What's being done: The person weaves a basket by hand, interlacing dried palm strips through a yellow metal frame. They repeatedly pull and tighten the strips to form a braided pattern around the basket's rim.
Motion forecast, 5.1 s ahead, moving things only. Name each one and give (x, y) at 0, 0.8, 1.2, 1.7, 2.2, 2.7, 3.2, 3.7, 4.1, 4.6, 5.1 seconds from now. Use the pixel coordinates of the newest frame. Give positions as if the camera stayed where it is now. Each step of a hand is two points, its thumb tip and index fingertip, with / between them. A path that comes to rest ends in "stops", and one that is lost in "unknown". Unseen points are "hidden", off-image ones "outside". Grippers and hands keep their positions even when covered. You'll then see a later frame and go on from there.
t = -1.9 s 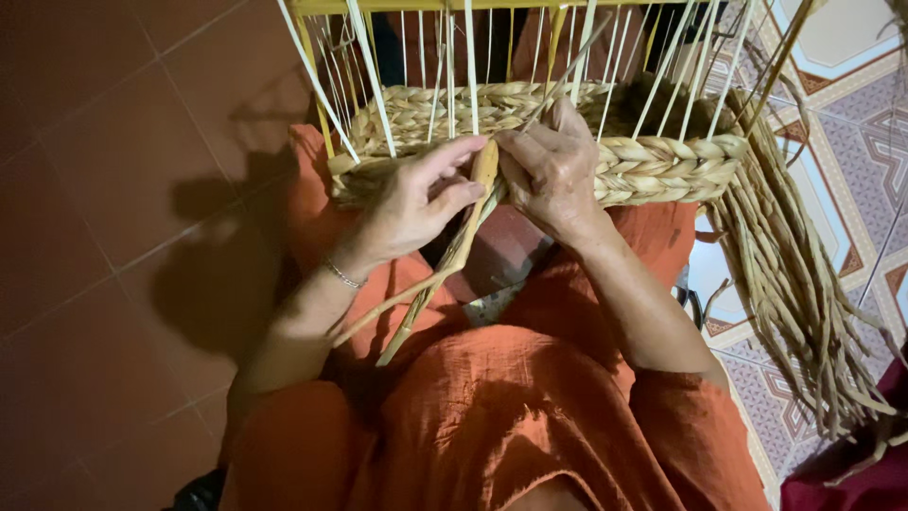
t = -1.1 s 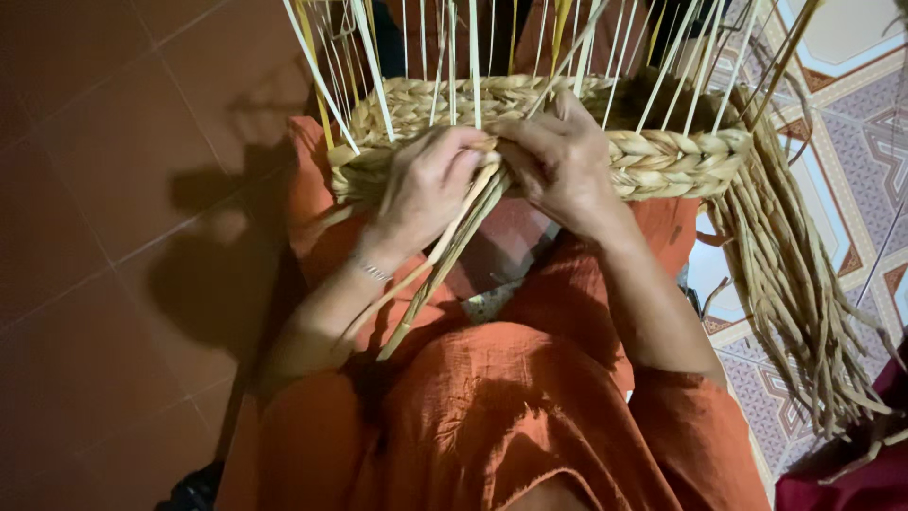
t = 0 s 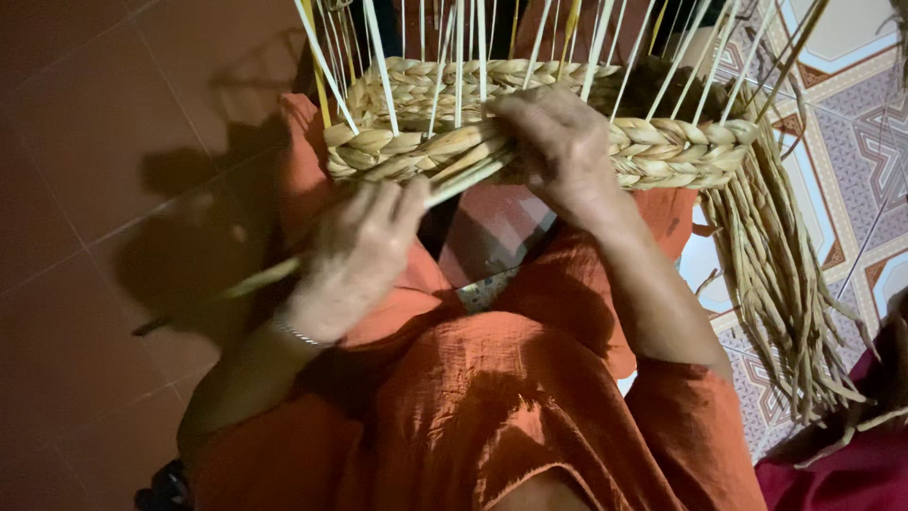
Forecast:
woven basket on yellow metal frame: (539, 94) (545, 98) (541, 95) (545, 96) (551, 99) (549, 97) (548, 96) (552, 98) (556, 97) (557, 96) (571, 94)
dried palm weaving strip: (319, 255) (272, 94) (296, 109) (271, 179) (278, 173) (336, 221) (389, 263) (378, 260) (268, 207) (299, 68) (278, 192)
left hand: (422, 204)/(413, 180) (473, 114)/(474, 119) (450, 141)/(438, 118) (467, 203)/(429, 161) (453, 136)/(445, 132) (458, 120)/(462, 126) (420, 149)/(402, 134) (443, 203)/(422, 151) (444, 127)/(444, 91) (455, 154)/(456, 157) (396, 154)/(388, 136)
right hand: (503, 120)/(493, 100) (512, 126)/(511, 117) (491, 127)/(493, 133) (483, 96)/(492, 85) (490, 120)/(495, 126) (504, 119)/(504, 111) (483, 130)/(493, 138) (473, 111)/(479, 95) (476, 131)/(475, 125) (477, 114)/(476, 117) (481, 101)/(479, 97)

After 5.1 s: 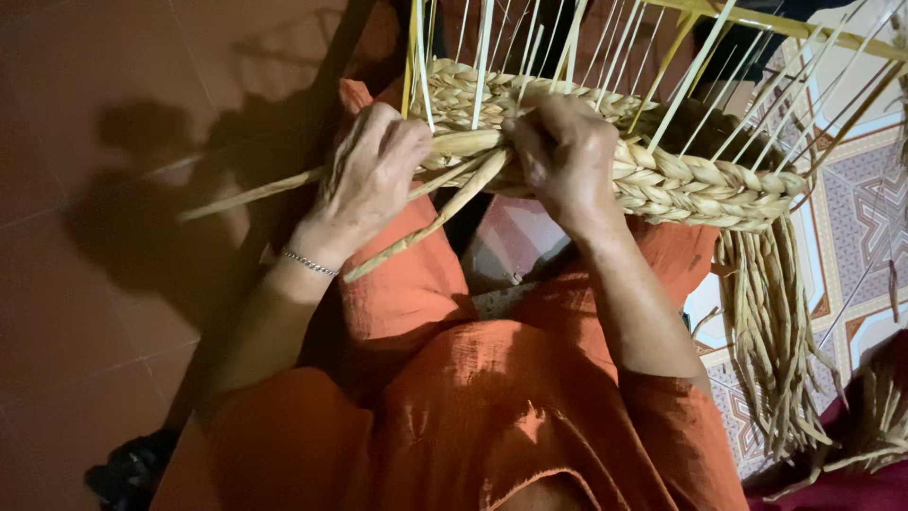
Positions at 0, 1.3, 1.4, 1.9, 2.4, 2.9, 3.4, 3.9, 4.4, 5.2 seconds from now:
woven basket on yellow metal frame: (610, 116) (596, 120) (594, 120) (603, 121) (602, 114) (626, 109) (642, 100) (628, 98) (635, 102) (605, 104)
dried palm weaving strip: (312, 176) (367, 285) (384, 241) (381, 240) (443, 258) (443, 258) (443, 258) (443, 258) (443, 258) (403, 259)
left hand: (428, 152)/(425, 133) (463, 164)/(460, 151) (446, 149)/(427, 109) (428, 125)/(401, 123) (408, 121)/(394, 121) (438, 151)/(433, 142) (462, 149)/(448, 118) (525, 105)/(515, 107) (501, 118)/(487, 115) (434, 170)/(423, 176)
right hand: (520, 111)/(519, 107) (492, 120)/(496, 121) (488, 143)/(484, 129) (507, 153)/(509, 137) (765, 177)/(818, 160) (794, 139)/(849, 121) (568, 176)/(574, 156) (536, 170)/(549, 130) (530, 162)/(545, 130) (507, 118)/(512, 135)

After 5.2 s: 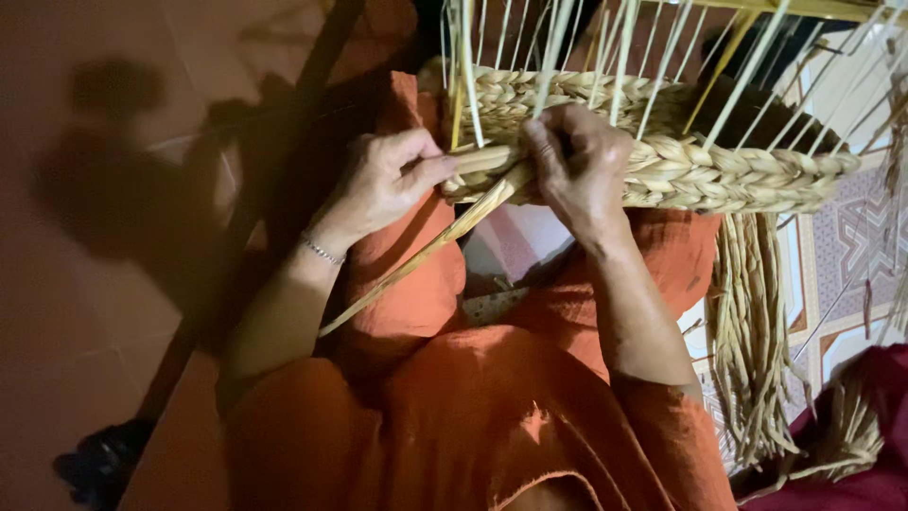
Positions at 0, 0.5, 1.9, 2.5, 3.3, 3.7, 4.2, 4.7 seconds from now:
woven basket on yellow metal frame: (638, 111) (640, 110) (660, 108) (666, 110) (656, 105) (659, 106) (650, 110) (651, 112)
dried palm weaving strip: (426, 253) (327, 217) (350, 167) (346, 169) (370, 225) (372, 240) (359, 245) (359, 211)
left hand: (457, 163)/(445, 169) (459, 188)/(461, 149) (477, 192)/(461, 129) (486, 128)/(487, 90) (447, 89)/(471, 84) (410, 92)/(426, 134) (389, 106)/(406, 142) (466, 155)/(465, 133)
right hand: (537, 117)/(540, 134) (520, 133)/(514, 105) (520, 97)/(543, 81) (510, 132)/(516, 126) (503, 120)/(495, 100) (476, 93)/(491, 103) (473, 106)/(489, 114) (494, 118)/(491, 113)

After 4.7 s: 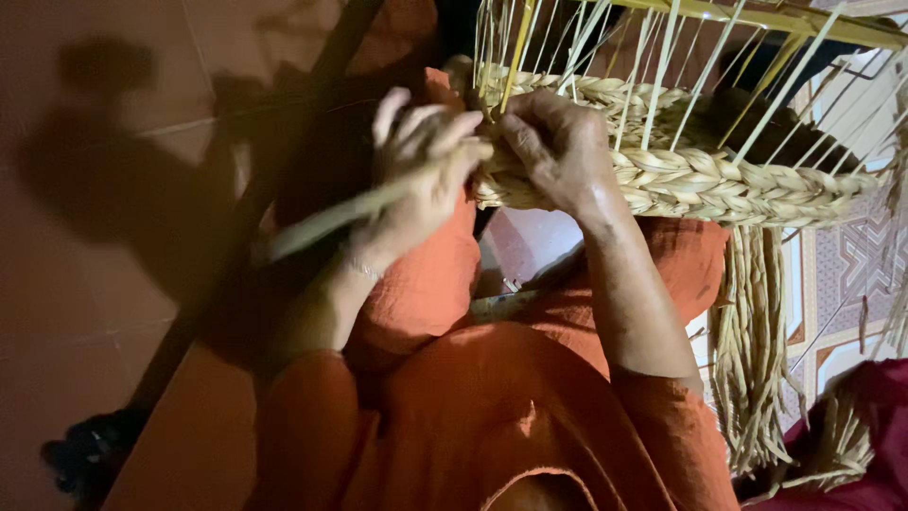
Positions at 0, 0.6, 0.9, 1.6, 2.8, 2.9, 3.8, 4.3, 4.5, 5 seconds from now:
woven basket on yellow metal frame: (670, 122) (722, 135) (694, 104) (521, 70) (496, 87) (491, 86) (548, 95) (547, 88) stops
dried palm weaving strip: (372, 203) (498, 82) outside outside (574, 131) (611, 248) (551, 241) stops
long bent dried palm strip: hidden hidden hidden hidden hidden hidden hidden hidden (711, 353) (659, 310)
left hand: (481, 153)/(482, 131) (418, 96)/(412, 73) (391, 46)/(380, 15) (403, 132)/(385, 73) (451, 126)/(433, 85) (491, 136)/(491, 112) (567, 188)/(586, 181) (564, 186)/(581, 175) (567, 187)/(580, 174) (613, 212)/(628, 188)
right hand: (512, 118)/(508, 113) (515, 128)/(541, 93) (666, 79)/(666, 38) (704, 94)/(720, 58) (616, 149)/(616, 141) (616, 167)/(615, 159) (718, 280)/(722, 280) (700, 282)/(707, 289) (705, 280)/(712, 283) (670, 252)/(655, 245)

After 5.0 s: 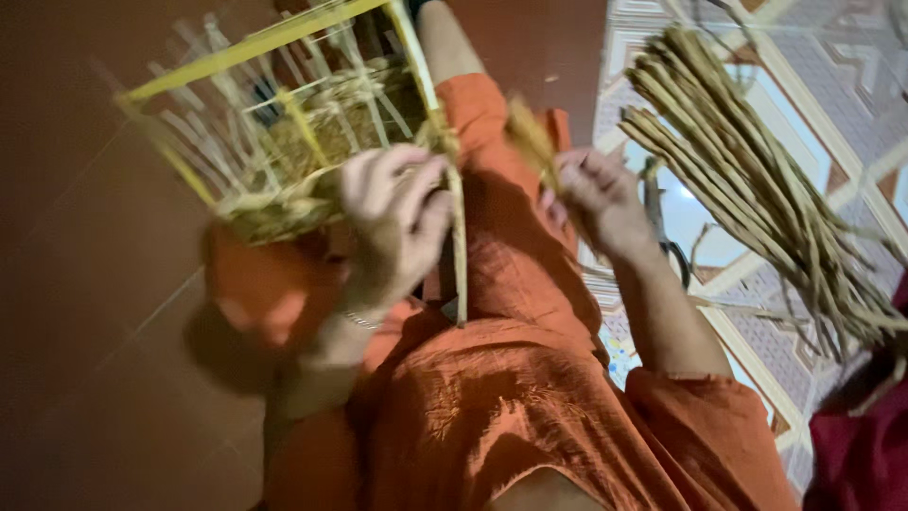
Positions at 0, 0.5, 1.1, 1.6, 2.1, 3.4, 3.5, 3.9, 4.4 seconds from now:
woven basket on yellow metal frame: (305, 128) (291, 134) (295, 130) (290, 138) (288, 137) (308, 137) (305, 137) (299, 139) (309, 133)
dried palm weaving strip: (460, 241) (460, 241) (460, 241) (460, 241) (460, 241) (350, 120) (372, 104) (315, 107) (388, 155)
long bent dried palm strip: (589, 234) (255, 271) (370, 305) (365, 316) (367, 287) (381, 309) (378, 308) (383, 308) (361, 291)
left hand: (444, 188)/(434, 162) (27, 214)/(36, 201) (391, 119)/(388, 120) (415, 147)/(397, 122) (408, 154)/(416, 144) (395, 124)/(397, 135) (401, 119)/(400, 126) (423, 180)/(420, 170) (357, 170)/(355, 157)
right hand: (564, 175)/(551, 176) (469, 132)/(464, 112) (445, 122)/(444, 106) (435, 117)/(429, 111) (442, 119)/(439, 111) (431, 128)/(423, 124) (432, 126)/(420, 120) (415, 122)/(406, 113) (410, 117)/(418, 119)

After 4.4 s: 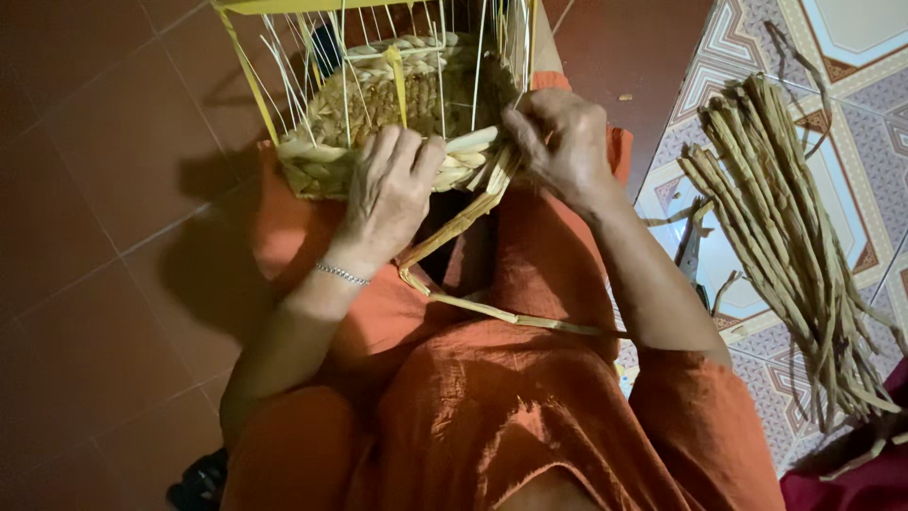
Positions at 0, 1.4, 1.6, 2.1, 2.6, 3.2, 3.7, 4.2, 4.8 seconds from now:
woven basket on yellow metal frame: (397, 102) (399, 92) (400, 89) (403, 96) (408, 91) (405, 92) (407, 92) (413, 93) (413, 105)
dried palm weaving strip: (461, 142) hidden hidden (428, 203) (428, 192) (408, 111) (412, 83) (425, 128) (443, 129)
long bent dried palm strip: (406, 273) (343, 94) (308, 140) (373, 246) (337, 260) (311, 236) (331, 224) (354, 288) (354, 288)
left hand: (431, 151)/(434, 137) (472, 87)/(483, 60) (446, 112)/(465, 123) (423, 144)/(401, 107) (378, 191)/(359, 135) (437, 124)/(436, 107) (459, 129)/(456, 137) (406, 131)/(394, 134) (408, 140)/(405, 133)
right hand: (503, 113)/(510, 117) (502, 126)/(505, 112) (495, 126)/(498, 102) (491, 144)/(493, 127) (485, 98)/(493, 93) (476, 136)/(472, 109) (489, 112)/(481, 102) (487, 128)/(487, 110) (569, 113)/(570, 92)

